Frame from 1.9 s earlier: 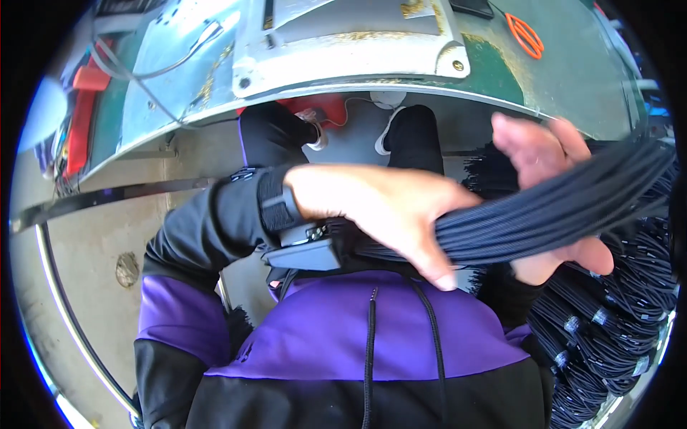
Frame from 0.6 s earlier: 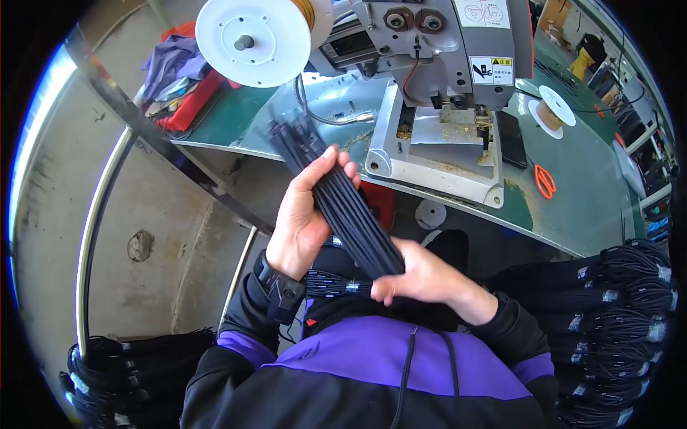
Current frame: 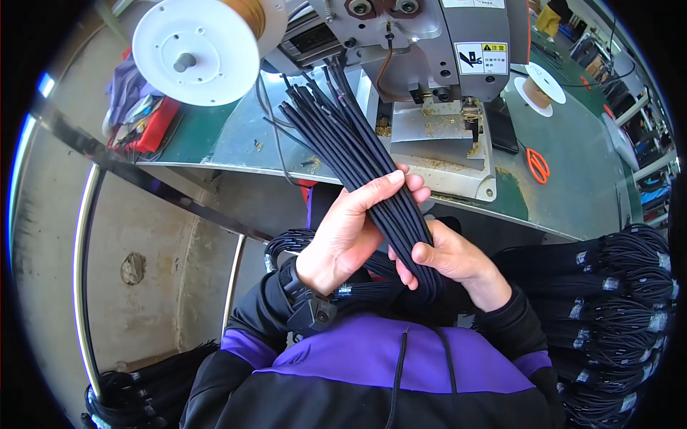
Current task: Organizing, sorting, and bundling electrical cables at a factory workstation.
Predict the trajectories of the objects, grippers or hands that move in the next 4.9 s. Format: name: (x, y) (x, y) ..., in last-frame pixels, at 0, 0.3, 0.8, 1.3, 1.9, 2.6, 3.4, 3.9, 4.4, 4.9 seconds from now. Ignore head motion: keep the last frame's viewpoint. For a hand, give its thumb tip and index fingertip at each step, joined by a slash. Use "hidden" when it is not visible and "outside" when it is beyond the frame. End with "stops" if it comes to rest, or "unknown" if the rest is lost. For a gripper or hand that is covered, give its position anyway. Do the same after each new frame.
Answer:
bundle of black cables: (389, 206) (416, 204) (426, 207) (434, 207) (433, 211) (442, 224) stops
left hand: (393, 178)/(404, 169) (430, 185)/(435, 179) (427, 183)/(428, 178) (442, 183)/(442, 180) (432, 179)/(435, 179) (439, 202)/(444, 200) (447, 196)/(449, 193) (437, 181)/(443, 184) (440, 187)/(444, 188) (444, 195)/(445, 193)
right hand: (420, 253)/(396, 251) (428, 171)/(429, 169) (477, 132)/(466, 156) (465, 130)/(451, 148) (475, 119)/(465, 136) (486, 142)/(472, 168) (471, 159)/(461, 180) (474, 119)/(458, 139) (478, 119)/(461, 138) (478, 130)/(460, 147)

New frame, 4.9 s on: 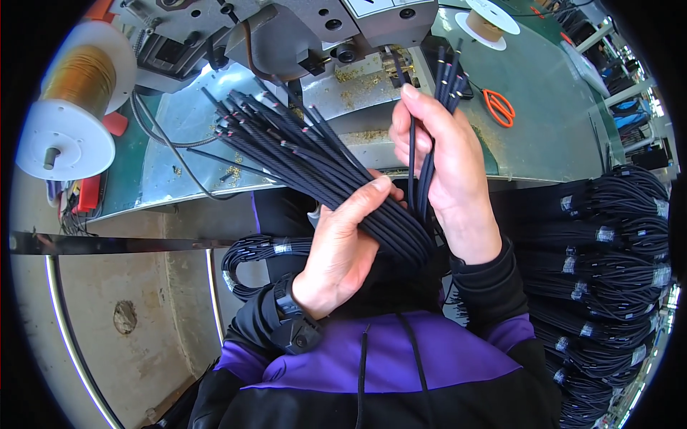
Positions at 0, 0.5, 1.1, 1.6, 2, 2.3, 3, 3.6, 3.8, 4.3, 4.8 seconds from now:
bundle of black cables: (386, 219) (387, 217) (383, 210) (375, 210) (389, 220) (369, 214) (377, 214) (387, 224) (385, 236) (382, 234) (380, 221)
left hand: (382, 182)/(384, 177) (387, 176)/(386, 171) (388, 169)/(385, 159) (361, 161)/(357, 155) (390, 179)/(388, 174) (338, 162)/(339, 154) (364, 166)/(363, 160) (399, 188)/(400, 183) (393, 201)/(394, 195) (385, 194)/(384, 189) (362, 177)/(369, 173)
right hand: (411, 87)/(390, 116) (400, 122)/(387, 143) (391, 118)/(380, 146) (404, 73)/(392, 96) (403, 109)/(396, 135) (401, 61)/(386, 83) (407, 92)/(394, 113) (384, 120)/(380, 144) (420, 127)/(406, 158) (404, 100)/(390, 124) (405, 71)/(390, 96)

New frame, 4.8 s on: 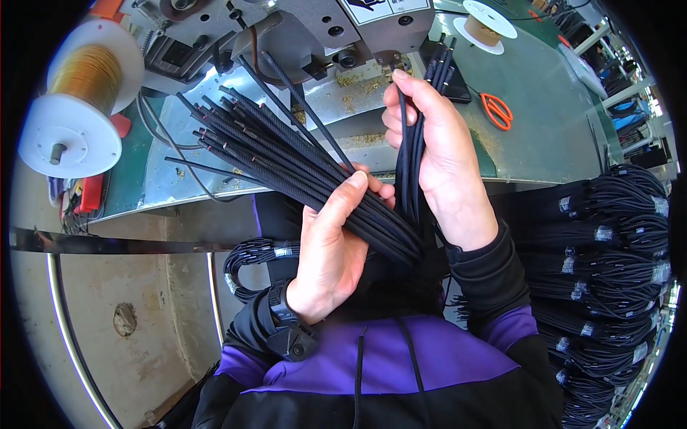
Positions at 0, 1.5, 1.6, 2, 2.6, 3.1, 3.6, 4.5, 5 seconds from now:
bundle of black cables: (378, 221) (385, 219) (385, 219) (383, 227) (372, 227) (388, 231) (377, 230) (368, 222) (390, 235)
left hand: (360, 179)/(367, 175) (389, 189)/(381, 179) (388, 188)/(380, 179) (382, 190)/(376, 185) (340, 179)/(336, 175) (395, 196)/(391, 185) (362, 189)/(366, 189) (338, 177)/(341, 170) (397, 201)/(396, 196)
right hand: (400, 76)/(387, 100) (372, 148)/(355, 160) (372, 147)/(355, 159) (386, 147)/(371, 154) (404, 80)/(390, 103) (391, 128)/(374, 144) (415, 109)/(401, 133) (399, 68)/(379, 89) (405, 120)/(393, 147)

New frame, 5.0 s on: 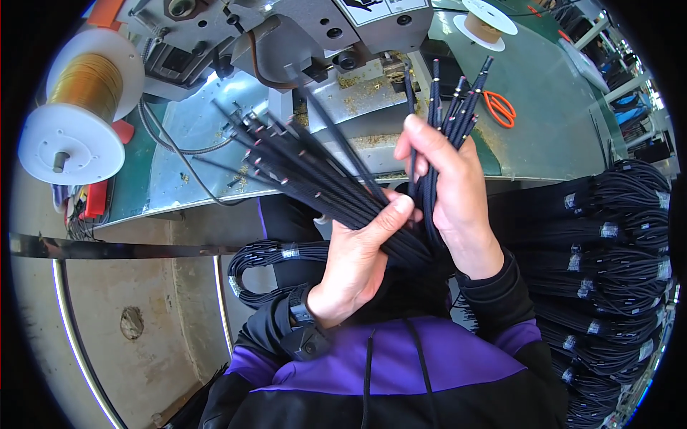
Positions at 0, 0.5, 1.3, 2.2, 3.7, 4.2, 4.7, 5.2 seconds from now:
bundle of black cables: (397, 236) (390, 230) (388, 231) (388, 230) (388, 223) (395, 224) (384, 218) (390, 222)
left hand: (403, 203)/(402, 197) (388, 196)/(386, 189) (367, 188)/(374, 187) (371, 190)/(373, 186) (371, 179)/(371, 174) (394, 183)/(391, 177) (358, 168)/(362, 165) (375, 174)/(380, 177)
right hand: (411, 121)/(399, 148) (402, 95)/(387, 119) (408, 88)/(401, 119) (411, 87)/(399, 110) (421, 92)/(411, 111) (391, 122)/(387, 144) (406, 81)/(396, 98) (418, 117)/(406, 132)

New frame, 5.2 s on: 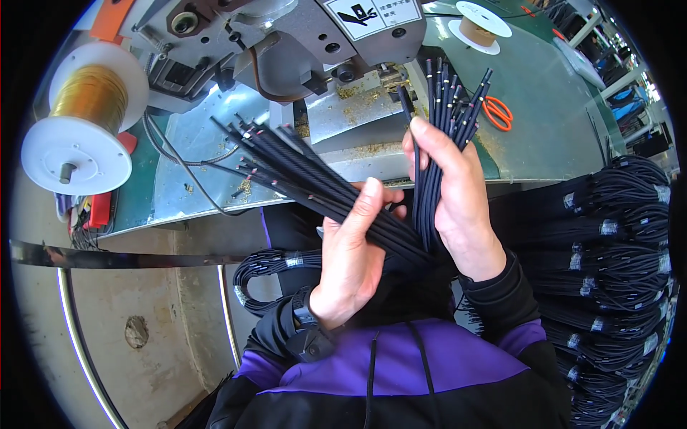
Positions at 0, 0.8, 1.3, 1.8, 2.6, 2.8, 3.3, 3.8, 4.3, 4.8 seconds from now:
bundle of black cables: (391, 230) (429, 256) (377, 255) (369, 259) (376, 236) (387, 222) (379, 216) (390, 212) (389, 215) (393, 221)
left hand: (375, 183)/(380, 186) (284, 175)/(304, 189) (282, 170)/(300, 183) (364, 256)/(366, 218) (337, 190)/(351, 187) (384, 192)/(393, 186) (360, 179)/(366, 176) (397, 185)/(394, 182) (387, 182)/(386, 178) (403, 200)/(405, 192)
right hand: (414, 127)/(404, 141) (603, 171)/(579, 169) (415, 291)/(425, 247) (364, 284)/(360, 250) (408, 282)/(396, 251) (416, 192)/(408, 176) (405, 102)/(400, 138) (392, 125)/(390, 155) (397, 102)/(387, 131) (403, 128)/(397, 151)

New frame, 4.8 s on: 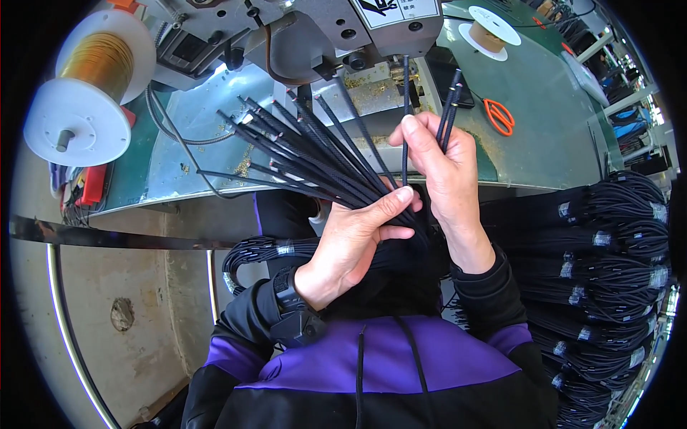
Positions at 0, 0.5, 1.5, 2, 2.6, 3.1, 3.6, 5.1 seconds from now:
left hand: (402, 192)/(404, 185) (372, 184)/(378, 180) (370, 179)/(378, 173) (369, 180)/(378, 175) (383, 184)/(389, 186) (386, 187)/(387, 184) (370, 173)/(374, 168) (389, 190)/(392, 183)
right hand: (408, 120)/(400, 143) (418, 108)/(405, 137) (400, 80)/(390, 113) (408, 83)/(400, 115) (416, 108)/(397, 138) (390, 122)/(375, 144) (405, 82)/(388, 105) (409, 132)/(394, 156)

